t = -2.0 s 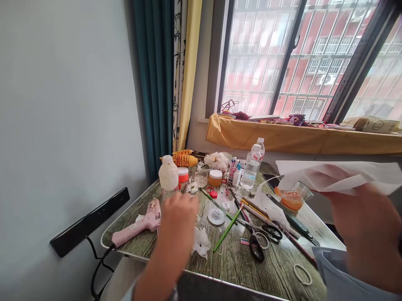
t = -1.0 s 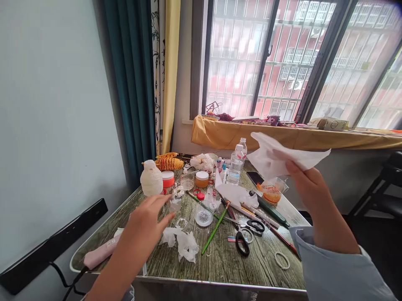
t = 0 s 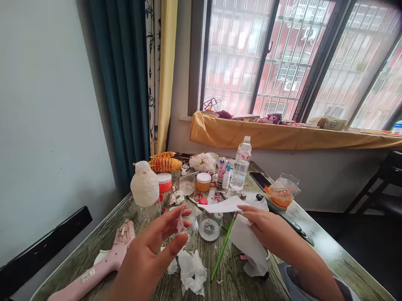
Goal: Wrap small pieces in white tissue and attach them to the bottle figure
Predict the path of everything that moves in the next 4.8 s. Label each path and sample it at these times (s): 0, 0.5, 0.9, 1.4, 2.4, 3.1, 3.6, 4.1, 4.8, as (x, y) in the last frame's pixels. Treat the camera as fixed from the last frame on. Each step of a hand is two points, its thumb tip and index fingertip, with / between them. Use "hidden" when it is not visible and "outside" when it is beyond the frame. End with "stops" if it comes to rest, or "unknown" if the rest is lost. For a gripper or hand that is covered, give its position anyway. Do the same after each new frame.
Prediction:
white tissue sheet: (249, 240) (244, 225) (259, 211) (217, 253) (227, 239) (210, 234) (220, 248) (216, 240) (208, 231)
small clear plastic piece: (186, 221) (206, 227) (205, 227) hidden hidden hidden hidden hidden hidden
left hand: (181, 230)/(180, 208) (203, 238)/(203, 215) (205, 235)/(203, 213) (213, 231)/(218, 217) (189, 259)/(211, 218) unknown
right hand: (253, 222)/(243, 228) (253, 208)/(245, 211) (279, 199)/(274, 198) (264, 268)/(208, 236) (226, 227)/(218, 229) (224, 226)/(228, 242) (219, 236)/(218, 243) (220, 240)/(215, 220) (231, 235)/(226, 230)

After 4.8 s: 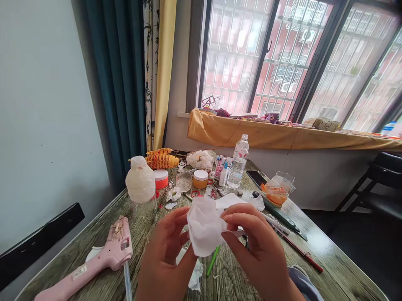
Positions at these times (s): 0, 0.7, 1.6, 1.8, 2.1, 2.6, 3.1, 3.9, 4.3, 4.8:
white tissue sheet: (205, 226) (215, 244) (236, 250) (249, 255) (251, 243) (282, 227) (270, 259) (252, 263) (250, 257) (248, 253)
small clear plastic piece: hidden hidden hidden hidden hidden (216, 254) (210, 246) (203, 247) hidden hidden
left hand: (202, 228)/(188, 211) (216, 248)/(207, 233) unknown
right hand: (228, 229)/(224, 224) (235, 234)/(234, 247) (245, 217)/(240, 226) (253, 216)/(248, 227) (270, 200)/(264, 217) (303, 189)/(295, 195) (265, 206)/(264, 218) (263, 220)/(258, 227) (245, 234)/(246, 242) (251, 214)/(261, 241)

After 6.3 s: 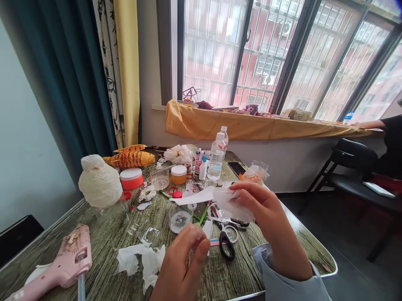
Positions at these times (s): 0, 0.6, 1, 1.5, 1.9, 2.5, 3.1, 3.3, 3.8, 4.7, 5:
white tissue sheet: (231, 203) (205, 220) (213, 256) (213, 266) (212, 263) (208, 258) (204, 230) (211, 237) (201, 236) (194, 231) (197, 238)
left hand: (206, 238)/(207, 256) (202, 230)/(208, 249) (211, 252)/(222, 262) (205, 266)/(211, 274) (197, 251)/(197, 254) (193, 242)/(202, 230) (183, 230)/(194, 238) (189, 242)/(204, 252) (188, 227)/(194, 230) (192, 232)/(184, 223) (170, 217)/(180, 208)
right hand: (238, 189)/(229, 191) (218, 204)/(215, 201) (205, 238)/(196, 238) (200, 249)/(198, 255) (203, 234)/(204, 242) (209, 235)/(206, 221) (220, 201)/(221, 204) (223, 195)/(222, 199) (228, 194)/(223, 197) (195, 230)/(199, 215) (219, 230)/(211, 210)

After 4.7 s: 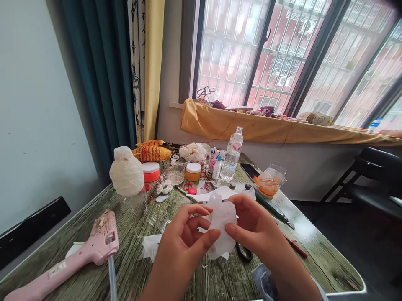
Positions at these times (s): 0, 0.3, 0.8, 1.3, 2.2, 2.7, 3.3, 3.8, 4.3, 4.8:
white tissue sheet: (221, 226) (229, 232) (214, 240) (220, 226) (210, 227) (214, 234) (211, 223) (212, 228) (212, 223) (213, 219)
left hand: (220, 226)/(208, 217) (198, 209)/(202, 202) (201, 231)/(206, 231) (206, 227)/(219, 221) (204, 220)/(203, 203) (205, 228)/(219, 224) (203, 230)/(214, 226) (205, 228)/(216, 225) (207, 228)/(216, 217) (208, 224)/(220, 224)
right hand: (224, 224)/(224, 210) (255, 226)/(241, 206) (242, 221)/(236, 202) (227, 217)/(228, 201) (219, 221)/(215, 228) (221, 224)/(213, 226) (216, 225)/(213, 230) (217, 224)/(209, 223) (217, 220)/(215, 226) (220, 220)/(213, 223)

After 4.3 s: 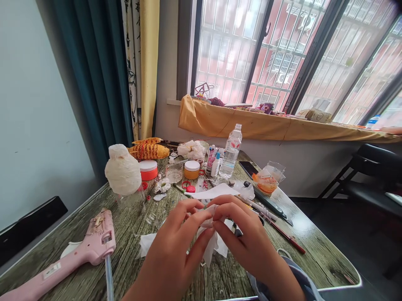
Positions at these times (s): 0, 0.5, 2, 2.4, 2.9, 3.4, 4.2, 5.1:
white tissue sheet: (209, 222) (210, 217) (205, 204) (200, 202) (208, 208) (209, 208) (210, 211) (212, 216)
left hand: (204, 227)/(214, 216) (205, 223)/(218, 223) (200, 210)/(207, 215) (199, 210)/(202, 213) (208, 212)/(217, 212) (211, 213)/(214, 210) (210, 217)/(216, 212) (211, 224)/(218, 217)
right hand: (215, 219)/(213, 225) (217, 218)/(210, 222) (216, 208)/(212, 214) (207, 222)/(202, 206) (217, 211)/(209, 215) (220, 215)/(209, 222) (219, 213)/(219, 218) (222, 217)/(222, 223)

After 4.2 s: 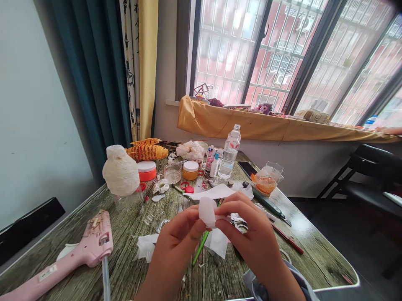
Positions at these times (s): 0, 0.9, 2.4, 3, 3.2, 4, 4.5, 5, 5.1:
left hand: (207, 218)/(213, 213) (209, 225)/(216, 218) (206, 219)/(211, 214) (205, 220)/(211, 215) (205, 222)/(210, 217) (207, 216)/(214, 211) (204, 217)/(211, 209) (205, 217)/(209, 206) (204, 218)/(207, 205)
right hand: (216, 214)/(217, 219) (219, 218)/(220, 224) (216, 223)/(206, 224) (216, 223)/(207, 224) (216, 224)/(204, 224) (214, 222)/(203, 226) (211, 222)/(203, 223) stops

